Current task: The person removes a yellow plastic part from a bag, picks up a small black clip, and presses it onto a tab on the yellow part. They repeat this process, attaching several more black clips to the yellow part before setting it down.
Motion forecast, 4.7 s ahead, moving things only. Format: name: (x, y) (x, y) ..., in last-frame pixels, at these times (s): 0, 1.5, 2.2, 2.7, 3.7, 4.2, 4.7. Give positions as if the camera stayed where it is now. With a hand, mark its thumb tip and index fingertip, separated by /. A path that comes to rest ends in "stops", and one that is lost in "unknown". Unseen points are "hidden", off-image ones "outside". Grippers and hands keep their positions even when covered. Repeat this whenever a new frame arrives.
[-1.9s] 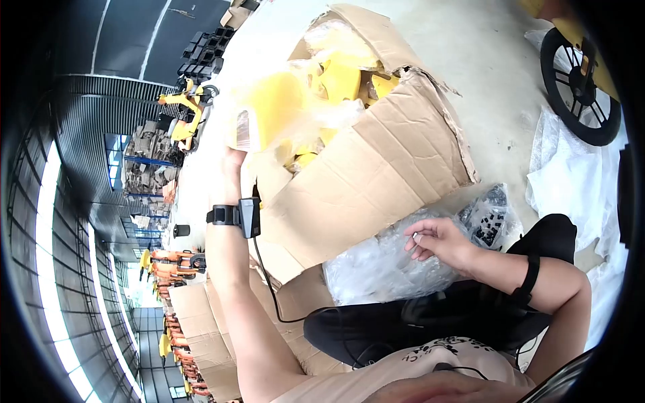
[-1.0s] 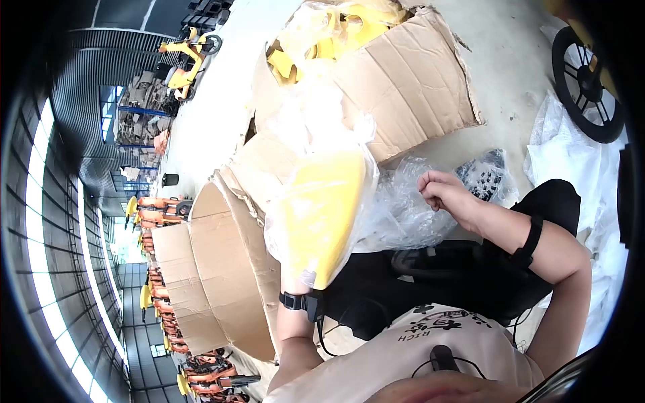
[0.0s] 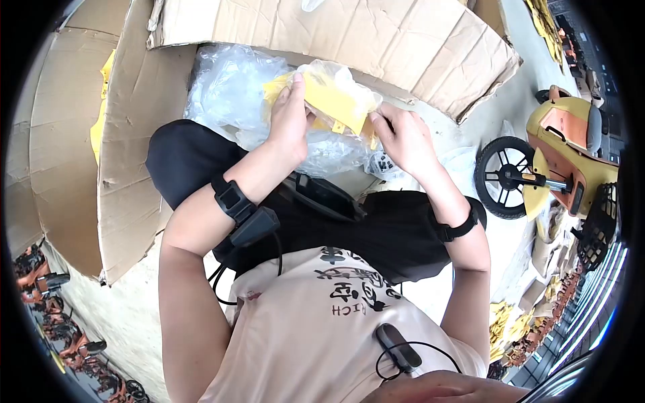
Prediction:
yellow curved plastic part: (324, 103) hidden (408, 110) (384, 126) (416, 112) (424, 150) (457, 131)
clear plastic bag: (328, 93) hidden (305, 71) (285, 83) (321, 68) (335, 94) (339, 80)

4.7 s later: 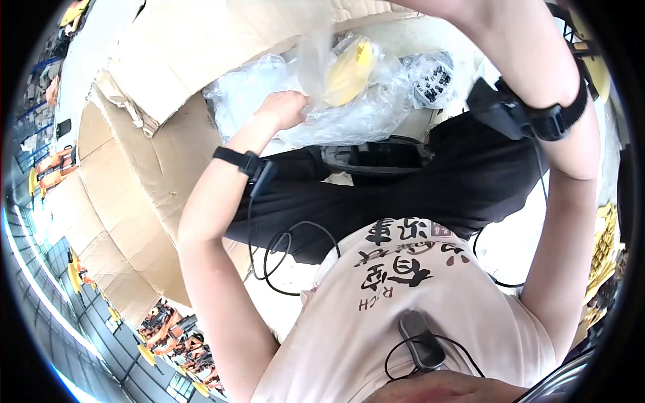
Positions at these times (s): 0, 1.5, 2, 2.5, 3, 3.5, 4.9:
yellow curved plastic part: (349, 71) (317, 94) outside outside outside outside (377, 59)
clear plastic bag: (307, 50) (251, 115) (308, 100) (325, 89) (348, 77) (336, 90) (269, 83)
left hand: (305, 121)/(307, 99) (218, 142)/(211, 132) (214, 148)/(206, 145) (174, 79)/(167, 53) (391, 131)/(403, 76) (324, 113)/(316, 89) (383, 115)/(329, 39)
right hand: outside (310, 103)/(319, 94) outside unknown

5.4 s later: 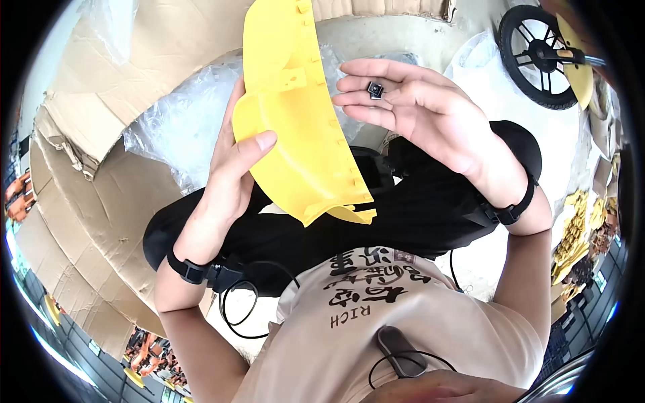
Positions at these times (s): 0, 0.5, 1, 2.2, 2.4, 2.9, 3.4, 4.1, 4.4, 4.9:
yellow curved plastic part: (292, 116) (287, 111) (301, 109) (322, 109) (323, 109) (324, 113) (322, 102) (335, 130) (327, 124) (302, 112)
small black clip: (375, 91) (372, 70) (390, 51) (407, 36) (407, 41) (403, 42) (392, 38) (404, 43) (406, 48) (357, 30)
left hand: (275, 132)/(267, 77) (274, 130)/(257, 70) (289, 140)/(266, 76) (301, 165)/(270, 68) (291, 166)/(272, 66) (287, 166)/(275, 69) (290, 157)/(267, 64) (302, 178)/(297, 80) (284, 179)/(286, 75) (283, 146)/(271, 69)
right hand: (389, 80)/(347, 67) (381, 73)/(342, 52) (398, 49)/(373, 45) (424, 39)/(409, 29) (423, 44)/(414, 31) (415, 47)/(408, 34) (410, 36)/(396, 19) (427, 37)/(409, 30) (430, 43)/(396, 40) (412, 30)/(377, 41)

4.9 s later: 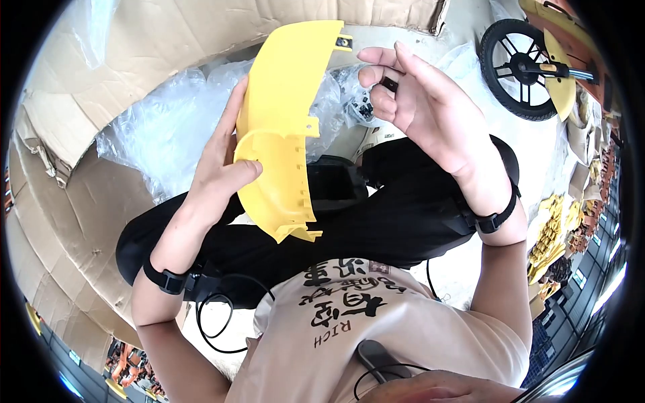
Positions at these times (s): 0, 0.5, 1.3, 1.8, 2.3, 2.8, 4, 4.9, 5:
yellow curved plastic part: (280, 126) (275, 122) (277, 140) (278, 126) (282, 117) (287, 117) (315, 107) (285, 128) (285, 128)
small black clip: (344, 42) (328, 21) hidden hidden hidden hidden (324, 48) hidden hidden
small black clip: (389, 85) (377, 73) (310, 152) (341, 115) (338, 135) (341, 151) (308, 176) (303, 146) (302, 155)
left hand: (260, 163)/(250, 78) (262, 159)/(235, 75) (244, 135)/(260, 91) (272, 158)/(243, 88) (276, 163)/(228, 79) (268, 169)/(229, 78) (287, 152)/(263, 83) (272, 134)/(277, 80) (271, 136)/(284, 83)
right hand: (402, 46)/(363, 55) (385, 69)/(350, 53) (319, 147)/(300, 142) (355, 106)/(329, 96) (357, 127)/(334, 101) (354, 144)/(341, 119) (324, 172)/(321, 148) (325, 150)/(303, 123) (323, 151)/(298, 132)

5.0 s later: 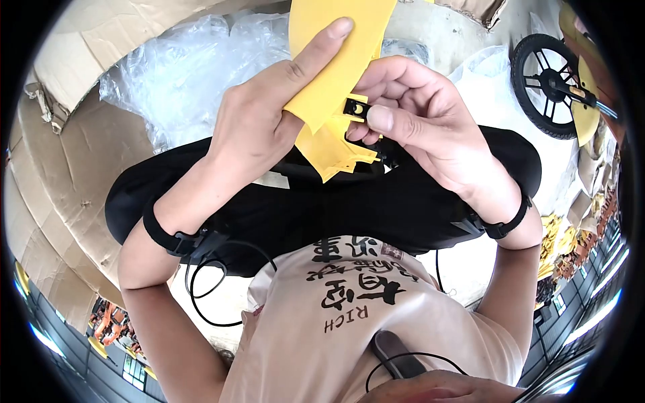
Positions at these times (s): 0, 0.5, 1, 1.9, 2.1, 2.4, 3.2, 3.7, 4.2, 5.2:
yellow curved plastic part: (333, 76) (335, 88) (315, 50) (293, 67) (294, 68) (297, 64) (292, 63) (290, 63) (287, 73) (298, 136)
small black clip: hidden hidden (378, 8) (337, 6) outside (341, 9) (337, 3) (335, 3) (333, 1) (326, 22)
small black clip: (356, 108) (354, 117) (338, 90) (317, 67) (319, 60) (325, 66) (324, 59) (322, 58) (323, 52) hidden
left hand: (310, 84)/(348, 23) (308, 100)/(344, 36) (272, 99)/(312, 23) (272, 81)/(287, 25) (274, 79)/(287, 24) (273, 81)/(288, 27) (270, 76)/(281, 24) (269, 74)/(279, 24) (273, 71)/(263, 42) (280, 103)/(305, 101)
right hand: (383, 107)/(353, 81) (375, 115)/(351, 97) (427, 67)/(418, 16) (441, 66)/(429, 62) (408, 76)/(403, 72) (387, 78)/(385, 68) (392, 62)/(390, 61) (408, 52)/(403, 48) (379, 94)/(392, 99) (346, 127)/(323, 129)

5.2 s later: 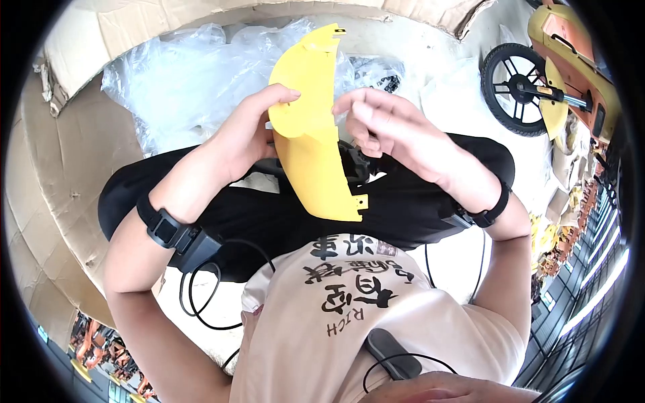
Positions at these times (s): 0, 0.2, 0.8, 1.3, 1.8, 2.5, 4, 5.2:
yellow curved plastic part: (308, 126) (298, 111) (313, 95) (318, 93) (311, 100) (327, 117) (308, 112) (298, 96)
small black clip: (339, 30) (320, 21) (345, 10) (353, 11) hidden hidden hidden hidden
small black clip: hidden (373, 96) (399, 70) (401, 74) (382, 90) (365, 106) (317, 103) (292, 77)
small black clip: hidden (376, 103) (401, 82) hidden hidden hidden (374, 97) (383, 83)
left hand: (300, 91)/(311, 98) (286, 75)/(295, 85) (309, 68)/(299, 70) (318, 64)/(305, 63) (298, 57)/(301, 70) (314, 70)/(326, 90) (283, 71)/(300, 81) (268, 56)/(283, 65)
right hand: (361, 108)/(337, 114) (387, 76)/(351, 76) (413, 64)/(376, 57) (407, 74)/(384, 74) (391, 84)/(367, 83) (378, 100)/(367, 107) (386, 83)/(345, 77) (395, 80)/(370, 70)

